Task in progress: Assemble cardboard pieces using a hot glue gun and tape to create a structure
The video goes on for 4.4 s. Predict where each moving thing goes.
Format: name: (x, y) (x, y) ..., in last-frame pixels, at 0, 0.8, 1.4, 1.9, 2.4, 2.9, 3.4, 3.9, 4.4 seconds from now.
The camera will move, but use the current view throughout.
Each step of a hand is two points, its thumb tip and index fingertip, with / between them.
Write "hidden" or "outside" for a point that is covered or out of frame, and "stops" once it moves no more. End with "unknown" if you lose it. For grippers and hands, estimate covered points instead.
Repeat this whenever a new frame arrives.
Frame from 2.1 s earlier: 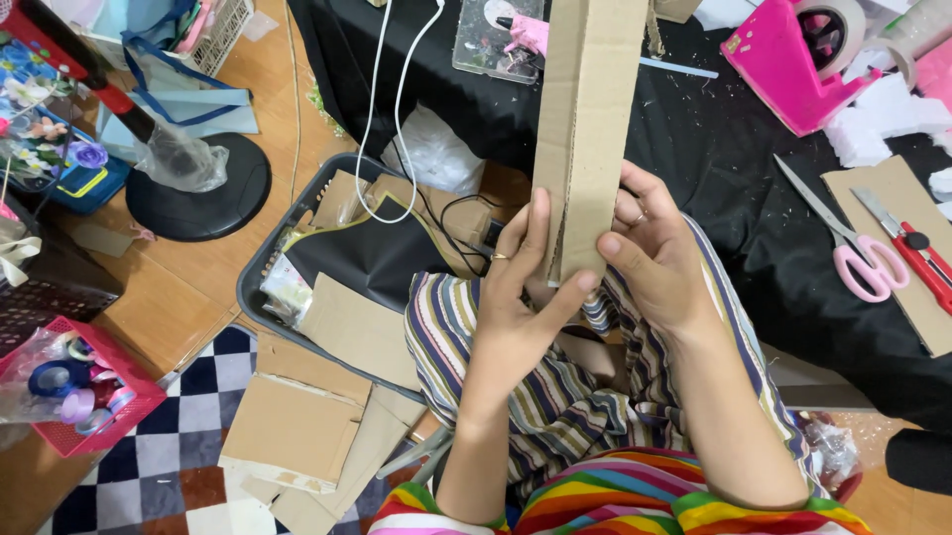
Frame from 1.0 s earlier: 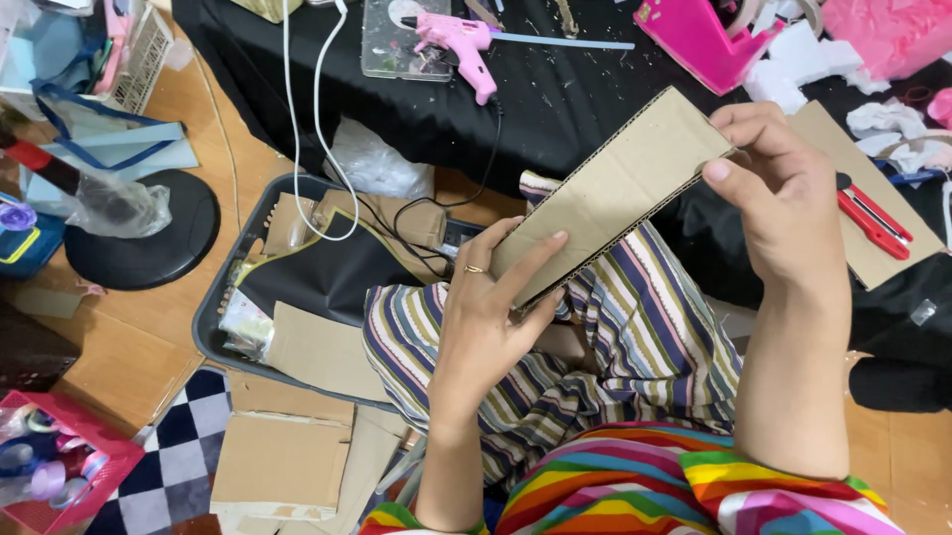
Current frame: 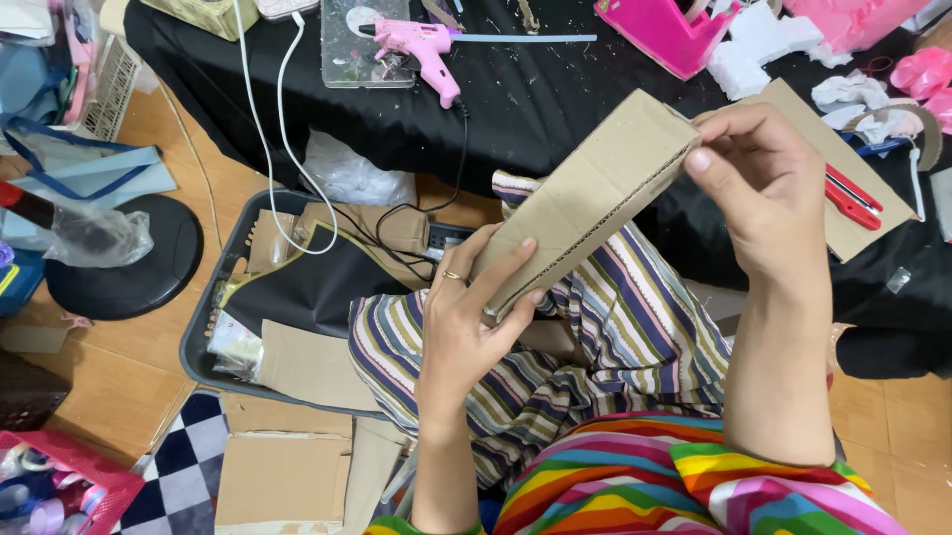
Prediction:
folded cardboard tube: (585, 205) (609, 201) (613, 208) (598, 199) (575, 173) (555, 183) (563, 187) (567, 216) (551, 228)
left hand: (537, 287)/(530, 245) (539, 291)/(533, 258) (537, 286)/(535, 270) (539, 277)/(536, 266) (542, 271)/(534, 248) (550, 261)/(525, 212) (545, 264)/(535, 221) (546, 284)/(512, 211) (555, 271)/(510, 212)
right hand: (692, 153)/(701, 136) (699, 168)/(710, 150) (701, 177)/(708, 163) (692, 169)/(702, 122) (581, 207)/(596, 155) (560, 227)/(579, 163) (599, 182)/(639, 110) (628, 211)/(633, 183) (585, 246)/(586, 218)

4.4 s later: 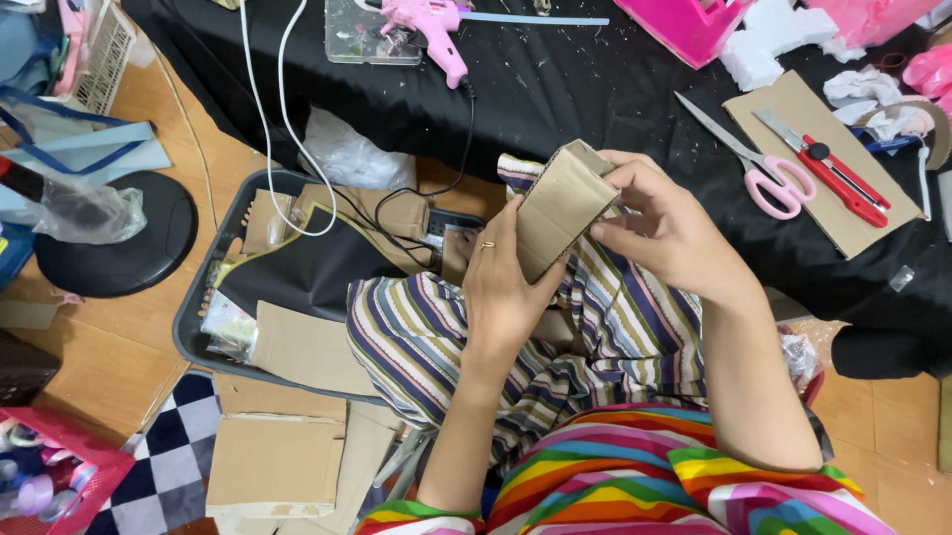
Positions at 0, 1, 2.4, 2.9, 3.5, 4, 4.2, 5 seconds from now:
folded cardboard tube: (558, 213) (550, 212) (578, 210) (551, 244) (559, 276) (578, 287) stops
left hand: (560, 257)/(516, 195) (561, 257)/(514, 204) (580, 256)/(545, 193) (556, 278)/(535, 219) (535, 286)/(573, 240) (553, 277)/(594, 259) (558, 278)/(602, 270) (573, 298)/(588, 254)
right hand: (593, 231)/(595, 203) (577, 218)/(584, 202) (598, 185)/(612, 200) (661, 201)/(650, 147) (629, 223)/(611, 183) (612, 215)/(608, 171) (620, 218)/(612, 166) (637, 227)/(624, 179)

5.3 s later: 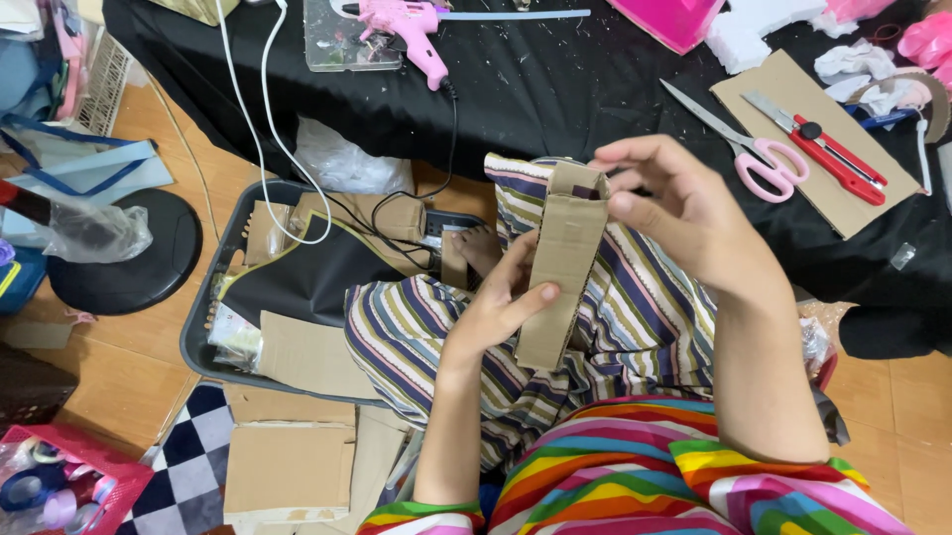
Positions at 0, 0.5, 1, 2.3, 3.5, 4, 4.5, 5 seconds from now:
folded cardboard tube: (561, 267) (539, 240) (518, 215) (478, 227) (513, 228) stops
pink tape dispenser: (666, 15) (666, 15) (666, 15) (615, 22) (578, 52) (577, 52) (580, 56) (581, 61)
clear tape strip: hidden hidden hidden hidden hidden (670, 85) (680, 104) (650, 127)
left hand: (555, 286)/(557, 232) (539, 253)/(517, 190) (552, 217)/(538, 179) (507, 219)/(487, 183) (568, 234)/(577, 199) stops
right hand: (614, 200)/(597, 161) (580, 192)/(583, 168) (568, 169)/(575, 168) (654, 53)/(697, 41) (681, 79)/(679, 87) (714, 106)/(714, 124) (714, 146)/(713, 161) (652, 170)/(650, 173)

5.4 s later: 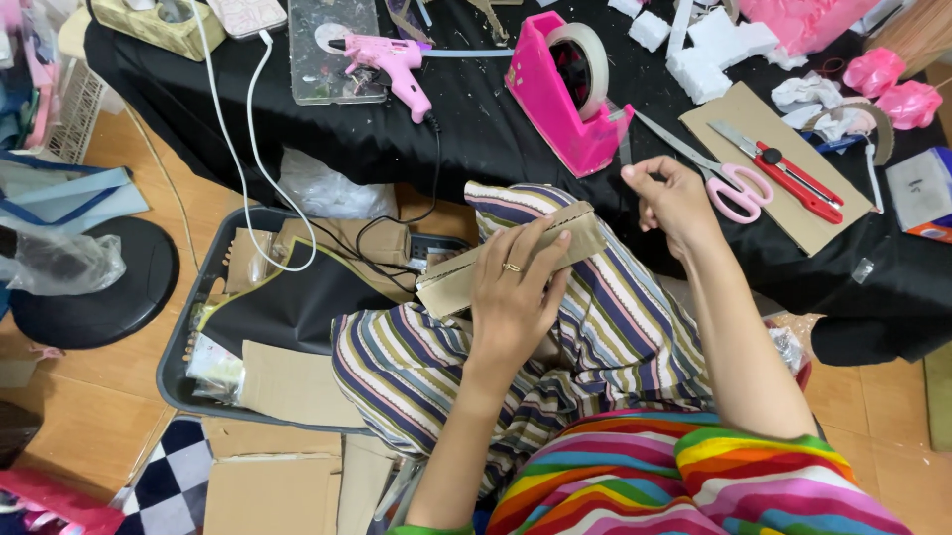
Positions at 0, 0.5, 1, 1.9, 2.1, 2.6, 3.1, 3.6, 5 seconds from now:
folded cardboard tube: (509, 260) (507, 259) (510, 268) (517, 273) (519, 274) (525, 264) (537, 268) (545, 270) (503, 255)
clear tape strip: (625, 146) (624, 131) (615, 178) (603, 239) (600, 240) (592, 252) (568, 244) (576, 248) (560, 201)
left hand: (566, 264)/(567, 235) (563, 260)/(567, 241) (558, 268)/(562, 230) (569, 263)/(592, 228) (571, 268)/(591, 233) (562, 270)/(562, 218) (564, 279)/(542, 215) (565, 284)/(548, 221) (556, 242)/(557, 217)
right hand: (627, 172)/(631, 172) (620, 157)/(627, 155) (633, 181)/(651, 182) (614, 258)/(617, 267) (612, 256)/(618, 269) (613, 275)/(598, 231) (597, 266)/(580, 238) (589, 269)/(583, 261) (597, 95)/(603, 114)

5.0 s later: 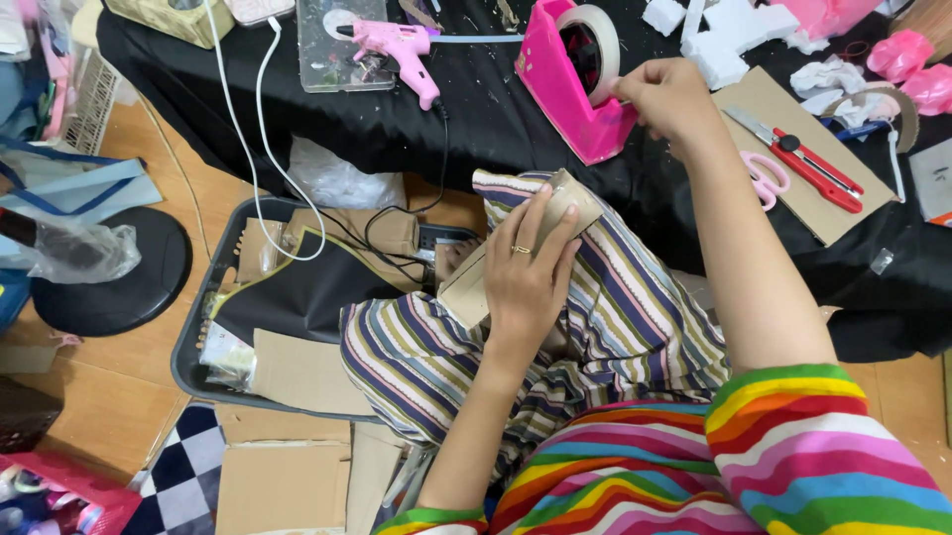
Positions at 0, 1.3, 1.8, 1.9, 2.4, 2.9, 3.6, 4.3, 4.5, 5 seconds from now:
pink tape dispenser: (574, 82) (587, 93) stops
clear tape strip: hidden (657, 133) (639, 164) (643, 164) (638, 142) (639, 140) (636, 188) (581, 229) stops
left hand: (573, 237)/(574, 211) (574, 238)/(573, 213) (574, 240)/(573, 213) (575, 240)/(574, 214) (577, 240)/(559, 206) (578, 240)/(559, 207) (571, 241)/(557, 207) (574, 241)/(545, 199) (574, 241)/(564, 200) (574, 243)/(578, 207)
right hand: (616, 85)/(622, 104) (677, 156)/(672, 167) (645, 195)/(639, 200) (648, 193)/(643, 196) (631, 165)/(634, 162) (635, 161)/(631, 166) (640, 200)/(652, 210) (590, 241)/(586, 240) (597, 239)/(593, 238) (598, 238)/(595, 239)

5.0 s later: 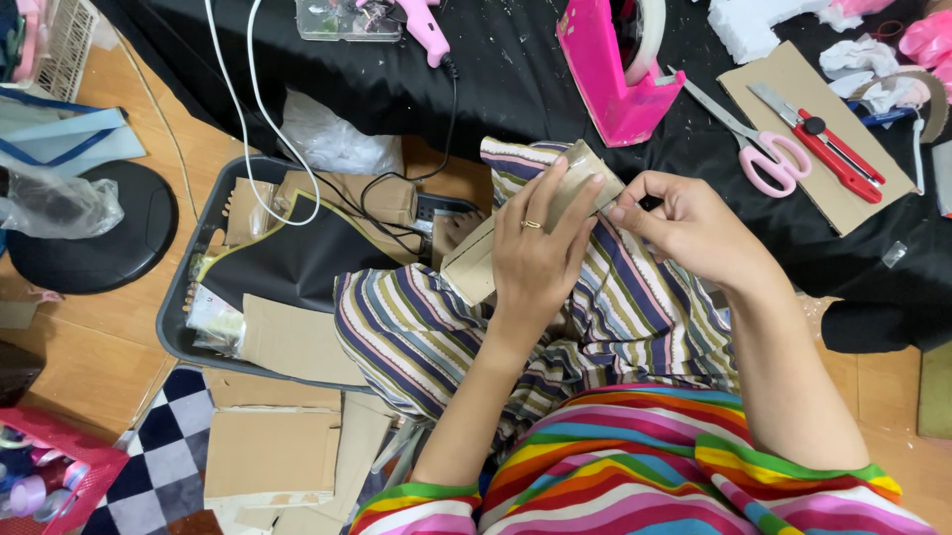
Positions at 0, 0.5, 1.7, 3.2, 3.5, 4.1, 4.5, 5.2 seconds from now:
folded cardboard tube: (531, 223) (529, 223) (523, 194) (533, 260) (545, 259) (583, 159) (467, 102) (515, 95)
clear tape strip: (604, 202) (605, 203) (564, 161) hidden hidden hidden hidden hidden
left hand: (593, 217)/(601, 178) (591, 213)/(598, 180) (522, 181)/(534, 138) (561, 263)/(536, 191) (573, 267)/(548, 179) (505, 228)/(483, 175) (410, 193)/(418, 196) (512, 204)/(490, 184)
right hand: (616, 213)/(613, 214) (616, 219)/(612, 217) (582, 204)/(569, 179) (593, 231)/(580, 218) (613, 232)/(602, 216) (677, 149)/(673, 135) (668, 64)/(653, 77) (645, 57)/(654, 79)

